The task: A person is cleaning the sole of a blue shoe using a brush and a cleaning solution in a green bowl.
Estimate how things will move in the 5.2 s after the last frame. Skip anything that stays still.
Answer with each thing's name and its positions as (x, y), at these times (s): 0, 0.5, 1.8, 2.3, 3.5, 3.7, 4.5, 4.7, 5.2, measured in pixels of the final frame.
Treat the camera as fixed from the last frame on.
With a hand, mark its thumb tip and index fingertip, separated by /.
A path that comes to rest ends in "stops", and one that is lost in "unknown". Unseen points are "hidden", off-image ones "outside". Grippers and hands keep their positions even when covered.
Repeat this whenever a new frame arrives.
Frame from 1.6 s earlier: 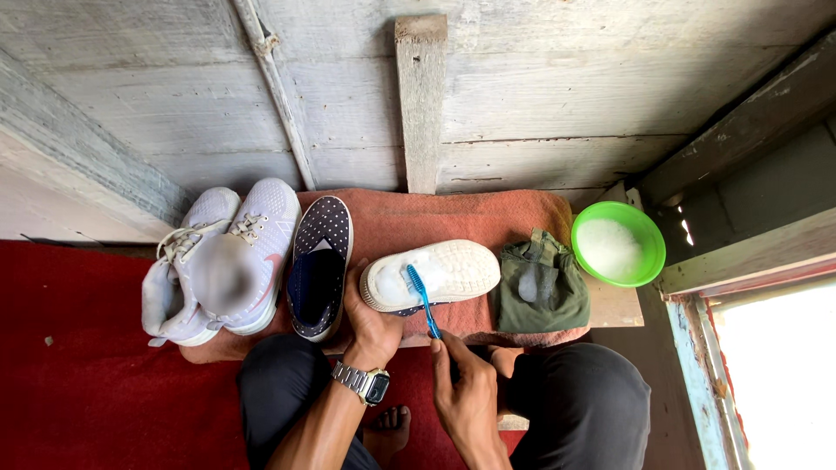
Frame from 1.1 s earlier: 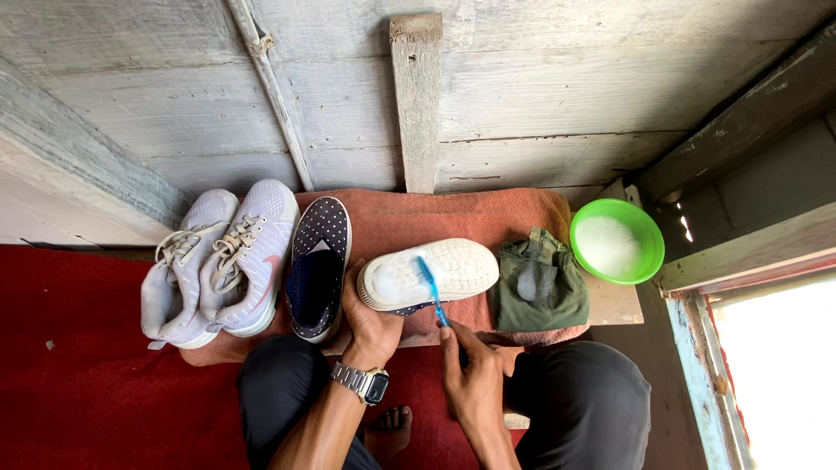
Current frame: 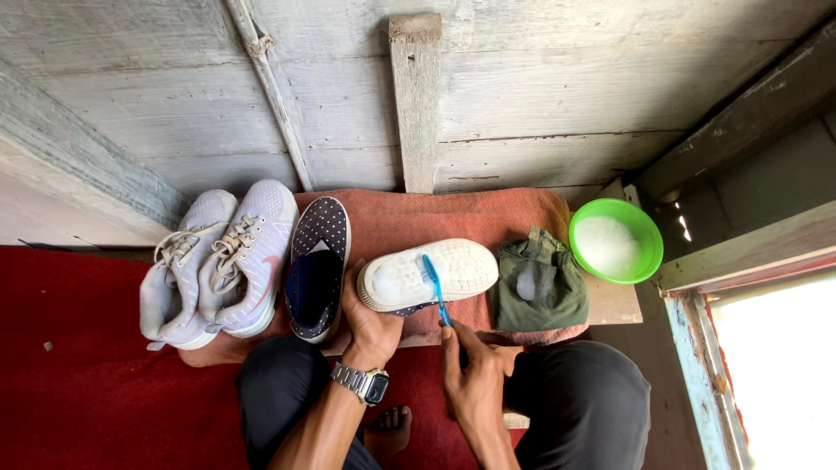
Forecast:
blue toothbrush: (438, 292) (421, 301) (427, 296) (422, 298) (427, 296) (417, 301) (463, 283) stops
left hand: (358, 264)/(388, 253) (361, 263)/(381, 260) (361, 265)/(382, 259) (362, 266)/(377, 262) (360, 266)/(381, 260) (362, 265)/(381, 263) (370, 268)/(391, 260) (373, 269)/(391, 265) (379, 269)/(409, 258)
right hand: (447, 332)/(441, 323) (431, 342)/(430, 327) (434, 335)/(439, 317) (433, 337)/(430, 323) (435, 336)/(432, 320) (430, 341)/(425, 328) (470, 321)/(475, 305) (472, 324)/(476, 309) (484, 325)/(481, 313)

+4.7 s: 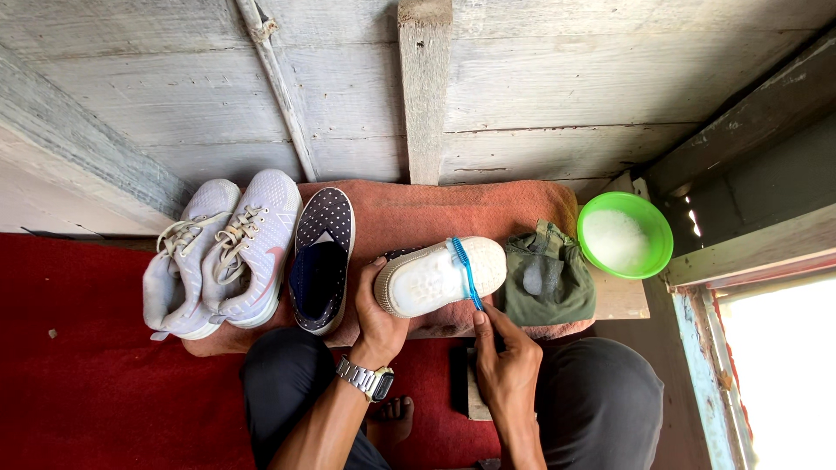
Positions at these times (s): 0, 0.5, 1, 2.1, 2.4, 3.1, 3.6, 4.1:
blue toothbrush: (470, 277) (476, 278) (483, 281) (470, 279) (457, 279) (450, 280) (434, 291) (435, 288)
left hand: (378, 261)/(397, 257) (385, 261)/(415, 251) (389, 264)/(418, 250) (369, 255)/(392, 247) (368, 255)/(390, 246) stops
right hand: (479, 318)/(482, 303) (490, 319)/(487, 307) (505, 323)/(505, 311) (480, 320)/(483, 310) (468, 320)/(470, 311) (462, 319)/(460, 309) (446, 332)/(442, 324) (448, 327)/(446, 323)

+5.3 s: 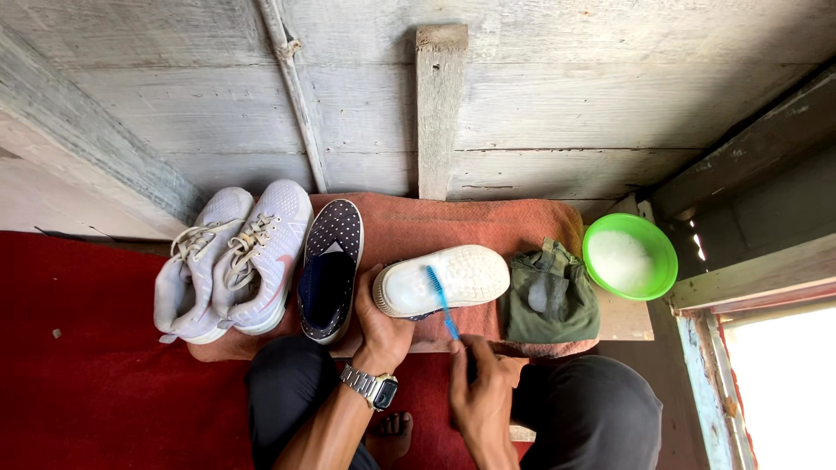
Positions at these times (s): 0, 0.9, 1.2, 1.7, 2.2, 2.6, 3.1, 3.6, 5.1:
blue toothbrush: (444, 303) (456, 297) (448, 299) (439, 305) (437, 303) (455, 293) (433, 305) (452, 296) (465, 295)
right hand: (455, 346)/(451, 346) (465, 337)/(461, 337) (458, 339)/(456, 339) (446, 347)/(441, 349) (449, 343)/(445, 340) (462, 336)/(462, 332) (443, 346)/(441, 341) (460, 336)/(458, 334) (470, 339)/(463, 336)

